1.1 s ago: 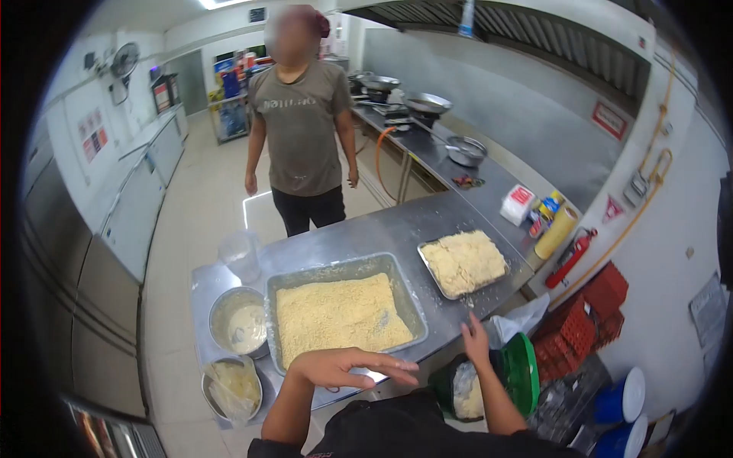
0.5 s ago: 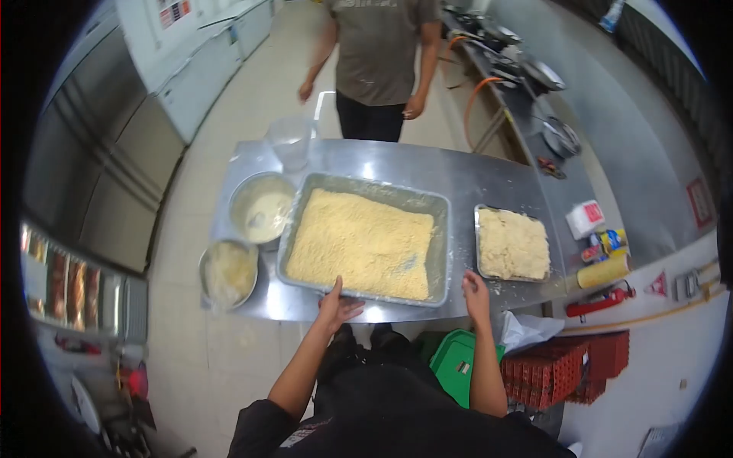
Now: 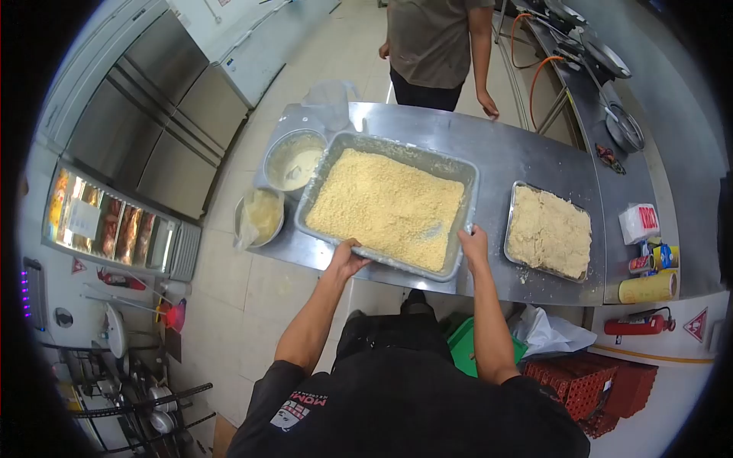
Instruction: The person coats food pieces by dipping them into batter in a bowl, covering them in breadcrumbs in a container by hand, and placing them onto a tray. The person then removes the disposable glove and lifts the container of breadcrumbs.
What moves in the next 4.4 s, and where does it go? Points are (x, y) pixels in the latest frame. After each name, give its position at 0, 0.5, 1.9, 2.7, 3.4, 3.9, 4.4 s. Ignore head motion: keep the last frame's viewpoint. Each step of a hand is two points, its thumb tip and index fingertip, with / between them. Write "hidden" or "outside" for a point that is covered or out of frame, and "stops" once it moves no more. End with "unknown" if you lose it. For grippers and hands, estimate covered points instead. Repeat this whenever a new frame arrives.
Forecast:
gray plastic tub of breadcrumbs: (388, 205) (357, 375) (347, 415) (507, 396) (543, 401) (626, 369) (620, 319)
left hand: (359, 246)/(367, 242) (351, 361)/(358, 353) (301, 441)/(305, 439) (417, 339)/(422, 328) (585, 312)/(598, 301) (590, 310)/(606, 297) (589, 308)/(605, 297)
right hand: (461, 233)/(462, 231) (464, 359)/(468, 349) (382, 418)/(387, 413) (463, 409)/(461, 408) (496, 432)/(495, 429) (582, 383)/(580, 382) (600, 310)/(594, 312)

